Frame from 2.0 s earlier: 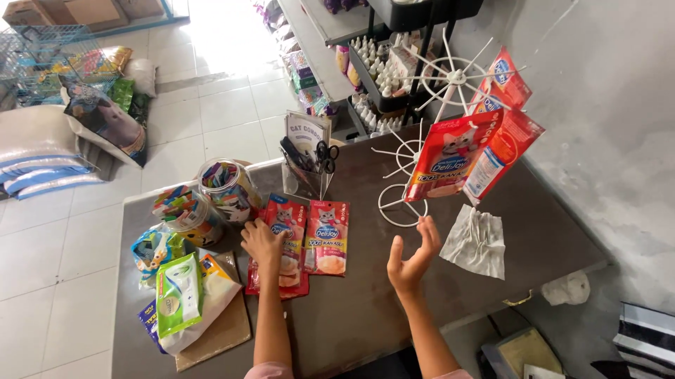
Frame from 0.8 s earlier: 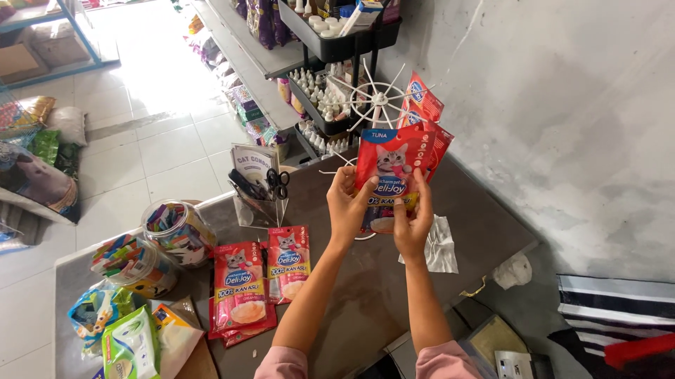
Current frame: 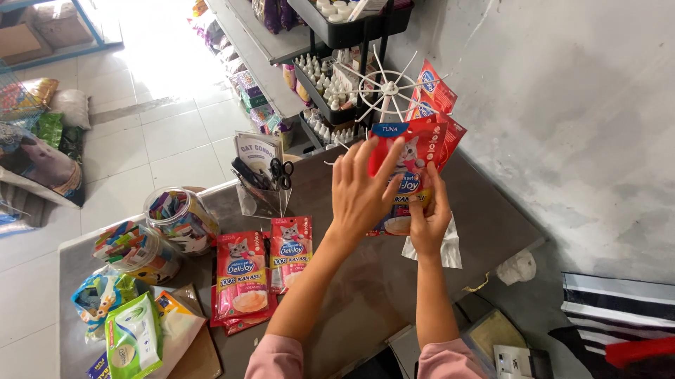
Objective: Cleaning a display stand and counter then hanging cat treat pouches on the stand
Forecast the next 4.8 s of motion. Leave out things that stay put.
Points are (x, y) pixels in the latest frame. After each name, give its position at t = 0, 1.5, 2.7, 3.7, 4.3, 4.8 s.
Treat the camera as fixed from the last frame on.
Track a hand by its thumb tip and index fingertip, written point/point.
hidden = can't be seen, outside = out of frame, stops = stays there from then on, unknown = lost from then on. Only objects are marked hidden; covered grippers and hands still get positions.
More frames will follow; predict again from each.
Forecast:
red and blue tuna treat pouch: (403, 174) (390, 159) stops
red treat pouch with clear back: (241, 276) (242, 274) (298, 109) (330, 90) (325, 104) (325, 104)
small red cat treat pouch: (291, 253) (291, 253) (291, 253) (291, 253) (295, 250) (323, 232)
left hand: (400, 170)/(399, 140) (216, 264)/(210, 253) (296, 141)/(290, 124) (329, 129)/(316, 104) (291, 244)/(273, 225) (304, 222)/(305, 217)
right hand: (413, 197)/(432, 163) (253, 237)/(258, 234) (364, 273)/(364, 261) (385, 272)/(387, 259) (351, 269)/(352, 257) (335, 244)/(345, 225)

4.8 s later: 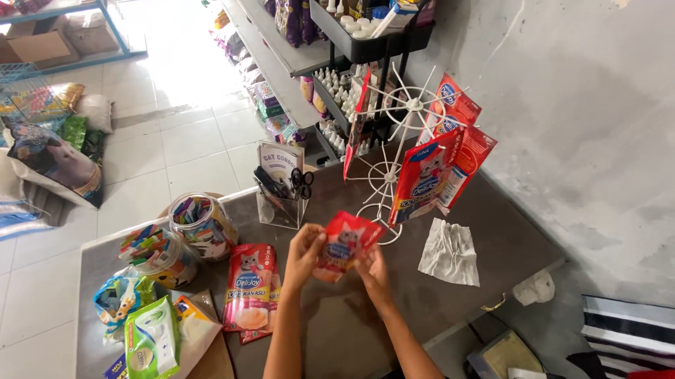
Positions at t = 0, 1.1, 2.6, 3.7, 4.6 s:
white wire rotating display stand: (394, 166) (394, 166) (398, 153) (390, 161) (393, 164)
red and blue tuna treat pouch: (424, 179) (424, 179) (424, 179) (365, 163) (350, 139)
small red cat treat pouch: (344, 247) (368, 172) (400, 97) stops
red and pink cat treat pouch: (249, 286) (249, 286) (425, 292) (446, 272) (412, 186)
left hand: (325, 236)/(326, 231) (339, 188)/(333, 173) (499, 175)/(504, 158) (363, 126)/(357, 126) (339, 106)/(343, 93)
right hand: (354, 259)/(364, 240) (382, 175)/(397, 147) (440, 277)/(443, 272) (453, 260)/(453, 262) (423, 154)/(425, 164)

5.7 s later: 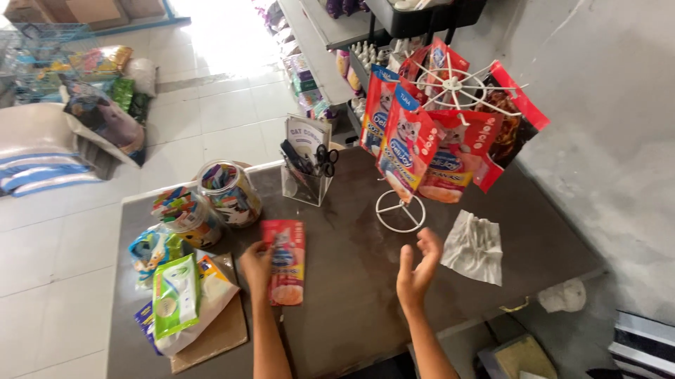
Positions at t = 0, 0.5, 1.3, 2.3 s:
small red cat treat pouch: (284, 262) (365, 269) (540, 193) (530, 149)
left hand: (276, 246)/(267, 240) (355, 262)/(348, 259) (504, 185)/(511, 156) (490, 186)/(498, 136)
right hand: (412, 247)/(427, 234) (385, 255)/(393, 239) (535, 153)/(526, 164) (526, 116)/(527, 130)

